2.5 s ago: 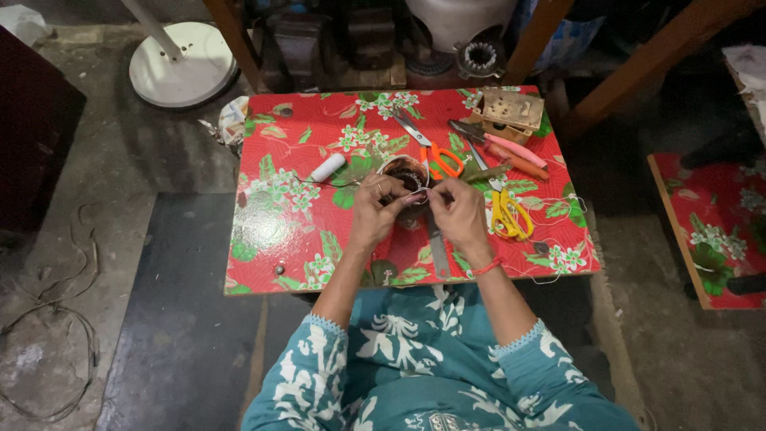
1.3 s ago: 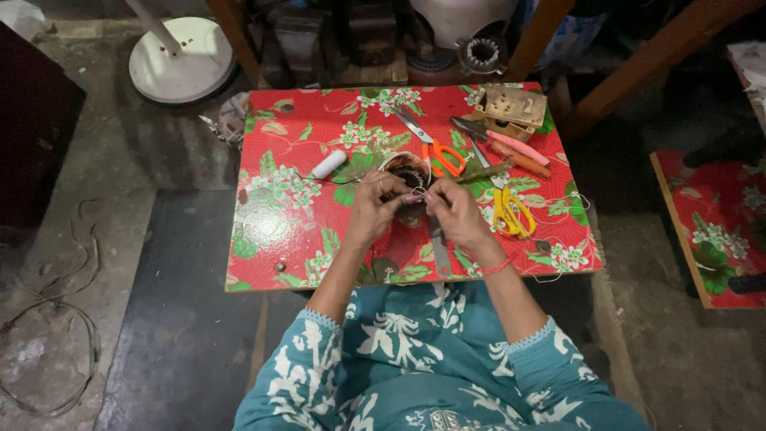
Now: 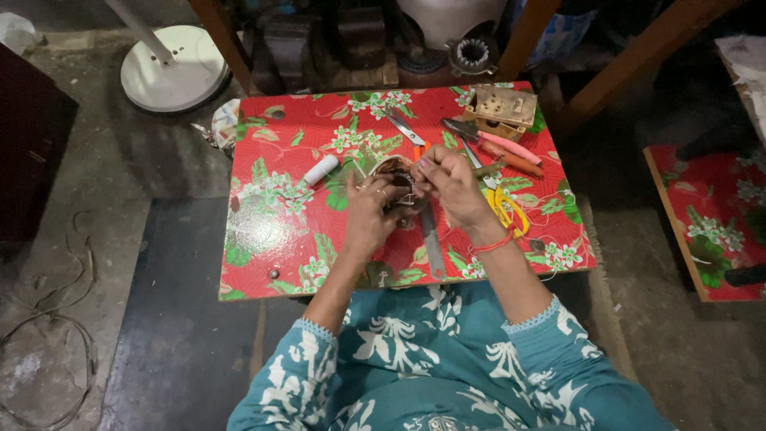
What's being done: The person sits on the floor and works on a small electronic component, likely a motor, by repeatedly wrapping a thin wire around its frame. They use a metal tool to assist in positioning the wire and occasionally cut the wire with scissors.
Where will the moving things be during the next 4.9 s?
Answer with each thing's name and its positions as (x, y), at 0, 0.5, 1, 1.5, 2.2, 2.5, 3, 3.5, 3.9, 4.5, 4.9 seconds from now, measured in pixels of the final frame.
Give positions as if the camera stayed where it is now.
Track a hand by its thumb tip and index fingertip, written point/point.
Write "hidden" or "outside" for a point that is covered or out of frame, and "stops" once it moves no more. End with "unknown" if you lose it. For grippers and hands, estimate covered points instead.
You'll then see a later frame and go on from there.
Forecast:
white binding thread: (412, 204) (413, 196) (408, 203) (404, 207) (414, 198) (409, 205) (413, 219) (412, 211) (418, 212) (425, 205) (424, 211)
left hand: (415, 212)/(408, 190) (416, 209)/(407, 198) (403, 213)/(400, 202) (399, 214)/(399, 202) (402, 216)/(398, 204) (400, 215)/(398, 204) (406, 215)/(399, 203) (402, 212)/(409, 200) (405, 203)/(404, 206) stops
right hand: (422, 159)/(423, 171) (419, 159)/(421, 171) (418, 190)/(419, 189) (409, 218)/(419, 215) (415, 196)/(427, 191) (412, 211)/(426, 206) (413, 225)/(425, 231) (416, 221)/(422, 229) (427, 217)/(428, 223) (421, 171)/(422, 174) (420, 172)/(424, 174)

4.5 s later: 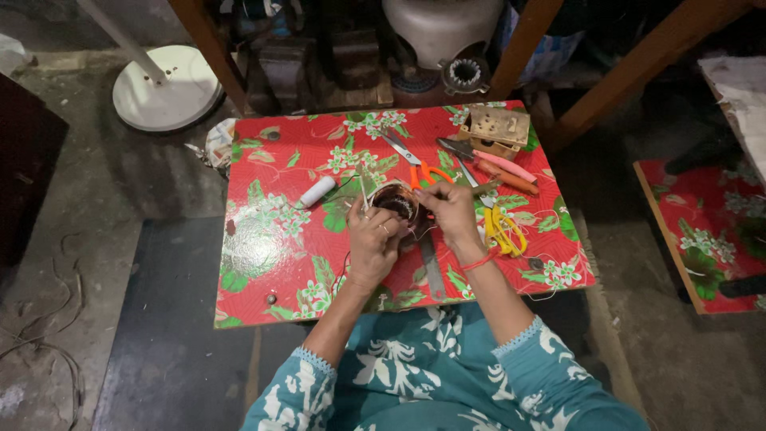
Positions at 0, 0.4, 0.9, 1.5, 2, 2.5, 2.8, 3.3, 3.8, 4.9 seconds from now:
white binding thread: (424, 230) (423, 236) (425, 239) (423, 235) (413, 241) (395, 259) (384, 276) (465, 275) (444, 288) (523, 249)
right hand: (418, 194)/(420, 197) (417, 195)/(421, 196) (420, 204)/(428, 203) (420, 203)/(431, 200) (412, 257)/(425, 249) (378, 318)/(385, 298) (375, 379)/(383, 363) (468, 279)/(476, 272) (462, 278)/(470, 277) (575, 245)/(581, 241)

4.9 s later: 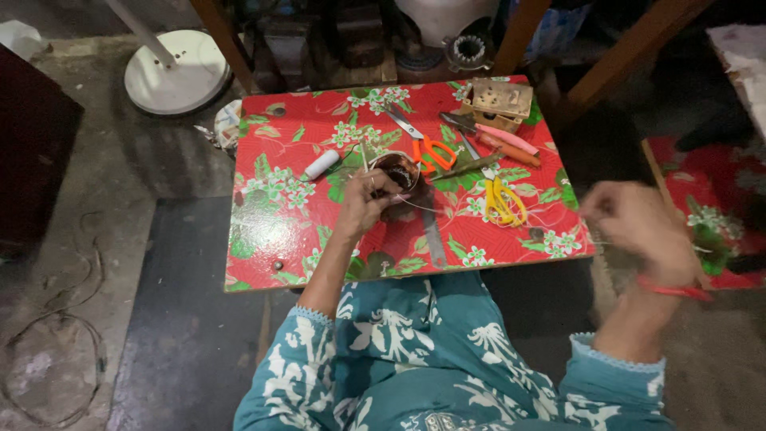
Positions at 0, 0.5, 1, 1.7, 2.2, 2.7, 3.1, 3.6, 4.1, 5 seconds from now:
white binding thread: (521, 215) (576, 228) (432, 209) (427, 212) (427, 213) (422, 211) (410, 204) (406, 204) (405, 204) (422, 215)
right hand: (572, 211)/(578, 208) (723, 194)/(723, 192) (440, 202)/(442, 204) (437, 218)/(442, 220) (436, 218)/(440, 218) (430, 212)/(438, 216) (416, 204)/(424, 201) (412, 205)/(419, 197) (409, 206)/(398, 183) (413, 187)/(399, 172)

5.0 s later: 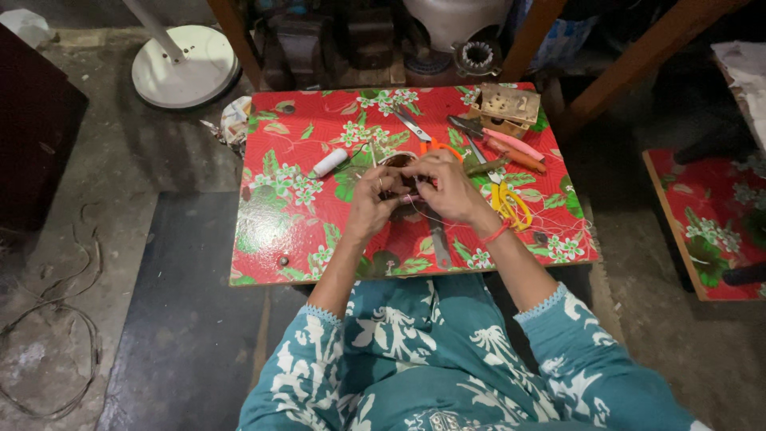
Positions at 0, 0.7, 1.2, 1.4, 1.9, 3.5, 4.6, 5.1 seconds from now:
white binding thread: (431, 217) (526, 189) (459, 220) (462, 218) (455, 199) (434, 201) (438, 204) (542, 192)
yellow-handled scissors: (503, 195) (494, 198) (495, 198) (495, 198) (501, 181) (467, 189) stops
left hand: (406, 202)/(402, 192) (411, 203)/(404, 192) (410, 201)/(403, 194) (407, 200)/(406, 190) (412, 190)/(406, 187) (412, 195)/(405, 186) (414, 196)/(406, 188) (409, 186)/(401, 182)
right hand: (423, 189)/(410, 173) (721, 167)/(748, 156) (523, 171)/(528, 155) (516, 183)/(518, 162) (494, 210)/(491, 207) (740, 209)/(760, 202) (449, 215)/(456, 220) (657, 208)/(654, 217)

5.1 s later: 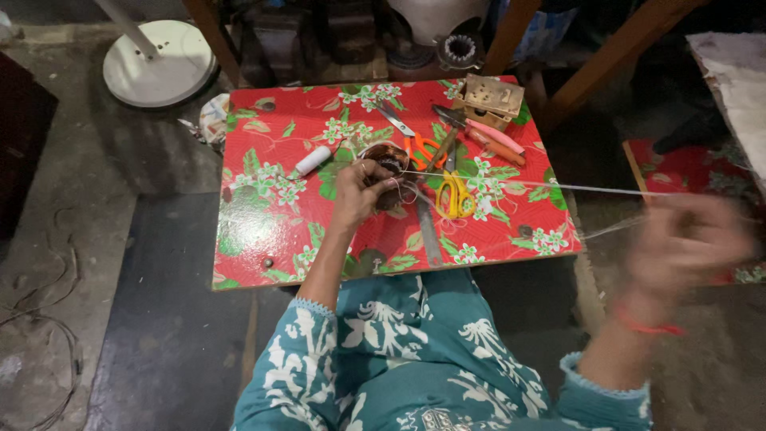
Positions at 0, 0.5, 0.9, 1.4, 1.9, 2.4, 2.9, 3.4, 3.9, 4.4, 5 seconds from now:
white binding thread: (527, 183) (415, 202) (414, 206) (435, 170) (414, 186) (421, 174) (420, 177) (412, 178) (408, 177) (411, 176) (409, 183)
right hand: (639, 196)/(636, 205) (562, 136)/(563, 144) (444, 177)/(452, 165) (466, 166)/(472, 162) (500, 178)/(516, 169) (440, 172)/(446, 176) (475, 172)/(487, 160) (398, 197)/(407, 196) (420, 179)/(425, 176) (428, 178)/(423, 175) (421, 189)/(424, 185)

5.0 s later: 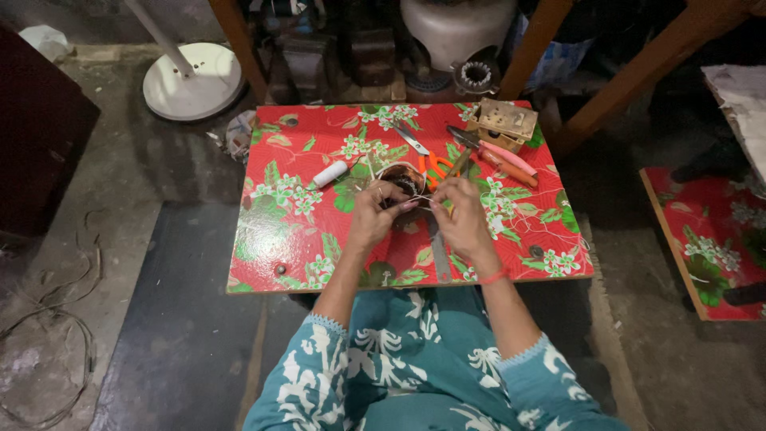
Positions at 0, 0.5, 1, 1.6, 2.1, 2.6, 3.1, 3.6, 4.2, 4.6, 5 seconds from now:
white binding thread: (423, 199) (472, 201) (556, 194) (431, 210) (419, 204) (550, 194) (433, 204) (423, 204) (429, 215) (418, 205) (422, 200)
right hand: (434, 205)/(437, 202) (569, 201)/(544, 207) outside/(747, 156) (496, 192)/(517, 173) (419, 213)/(426, 209) (714, 179)/(718, 187) (492, 206)/(507, 191) (423, 219)/(434, 192) (443, 189)/(441, 196) (406, 219)/(427, 209) (433, 196)/(428, 205)

